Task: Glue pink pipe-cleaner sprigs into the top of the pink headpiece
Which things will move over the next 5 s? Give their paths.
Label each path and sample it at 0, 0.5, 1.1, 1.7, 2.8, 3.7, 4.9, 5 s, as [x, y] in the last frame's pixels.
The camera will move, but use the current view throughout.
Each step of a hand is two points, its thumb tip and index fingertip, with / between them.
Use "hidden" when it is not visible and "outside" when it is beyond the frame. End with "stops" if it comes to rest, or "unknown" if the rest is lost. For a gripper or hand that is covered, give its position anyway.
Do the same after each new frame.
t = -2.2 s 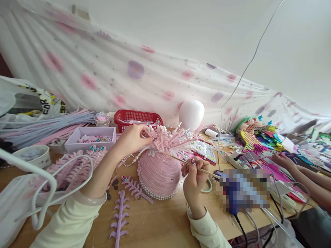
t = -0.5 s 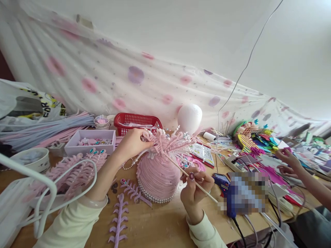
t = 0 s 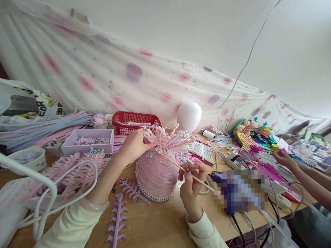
thin wooden stick: [189, 174] [187, 173] [186, 181] [186, 179] [183, 183] [181, 186] [182, 182] [182, 180]
left hand: [154, 144]/[153, 142] [155, 144]/[154, 143] [156, 144]/[156, 138] [154, 148]/[155, 147] [151, 144]/[152, 140] [144, 147]/[145, 145] [150, 144]/[148, 145] [149, 144]/[148, 146]
right hand: [188, 168]/[190, 170] [183, 162]/[175, 165] [178, 163]/[171, 171] [177, 163]/[172, 173] [175, 166]/[170, 175] [172, 170]/[170, 180] [174, 166]/[170, 176] [175, 162]/[170, 174]

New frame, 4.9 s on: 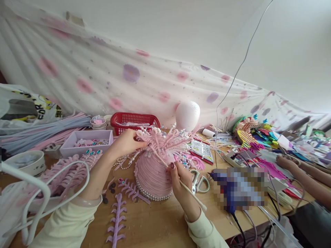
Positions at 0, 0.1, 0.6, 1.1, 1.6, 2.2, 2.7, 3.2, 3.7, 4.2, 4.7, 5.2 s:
thin wooden stick: [180, 181] [181, 179] [187, 168] [188, 165] [181, 157] [182, 156] [182, 159] [185, 159] [187, 161] stops
left hand: [147, 143]/[147, 145] [147, 144]/[146, 146] [151, 144]/[152, 141] [150, 145]/[150, 146] [153, 141]/[151, 136] [149, 144]/[149, 139] [127, 139]/[127, 140] [146, 162]/[145, 174] [147, 153]/[150, 146] [136, 142]/[137, 134] [148, 164]/[151, 159] [152, 162]/[154, 153]
right hand: [172, 165]/[168, 175] [173, 161]/[169, 173] [180, 153]/[172, 163] [172, 150]/[176, 163] [171, 147]/[176, 157] [174, 150]/[176, 158] [173, 149]/[176, 159] [178, 148]/[180, 159] stops

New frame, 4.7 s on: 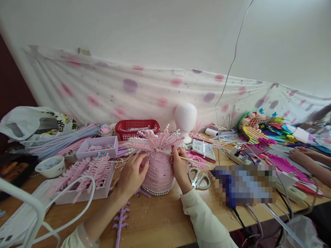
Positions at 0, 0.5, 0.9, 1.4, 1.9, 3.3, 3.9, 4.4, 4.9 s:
left hand: [146, 162]/[149, 158] [150, 161]/[152, 153] [152, 160]/[153, 152] [143, 160]/[141, 161] [146, 153]/[146, 150] [150, 148]/[150, 149] [152, 148]/[151, 149] [152, 147]/[150, 148] [149, 147]/[148, 148]

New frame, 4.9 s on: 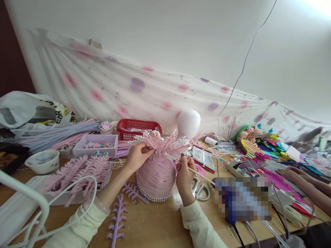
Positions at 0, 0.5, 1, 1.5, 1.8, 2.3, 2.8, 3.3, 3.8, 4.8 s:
thin wooden stick: [190, 169] [196, 171] [177, 196] [176, 200] stops
pink pipe-cleaner sprig: [150, 143] [144, 146] stops
pink pipe-cleaner sprig with blue gem: hidden hidden hidden hidden hidden hidden [84, 160] [138, 189] [135, 226] [154, 184]
left hand: [153, 151]/[151, 151] [146, 169]/[147, 163] [128, 203]/[126, 197] unknown

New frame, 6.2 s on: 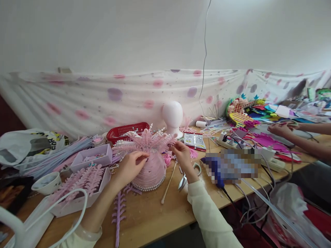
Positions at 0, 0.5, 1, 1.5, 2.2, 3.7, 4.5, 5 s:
left hand: [146, 160]/[151, 158] [149, 161]/[155, 160] [155, 161]/[158, 153] [156, 159]/[156, 153] [153, 163]/[157, 156] [154, 162]/[157, 155] [155, 159]/[155, 153] [155, 160]/[155, 152]
right hand: [169, 146]/[168, 145] [168, 145]/[167, 144] [167, 146]/[166, 146] [166, 147]/[165, 144] [164, 145]/[164, 145] [160, 146]/[161, 145] [163, 146]/[168, 144] [172, 144]/[173, 148]

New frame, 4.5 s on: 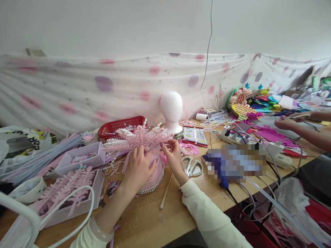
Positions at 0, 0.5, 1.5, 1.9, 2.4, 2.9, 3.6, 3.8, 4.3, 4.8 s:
left hand: [153, 159]/[153, 152] [153, 160]/[153, 150] [154, 163]/[153, 153] [155, 164]/[154, 152] [157, 166]/[153, 152] [157, 165]/[153, 150] [156, 165]/[151, 151] [156, 165]/[149, 151] [149, 159]/[148, 149] [152, 154]/[151, 141]
right hand: [162, 144]/[167, 141] [172, 141]/[173, 145] [158, 146]/[159, 147] [154, 146]/[155, 147] [154, 146]/[158, 146] [155, 147]/[156, 147] [166, 138]/[168, 140] [170, 137]/[169, 139] [169, 138]/[169, 141] [172, 139]/[173, 141]

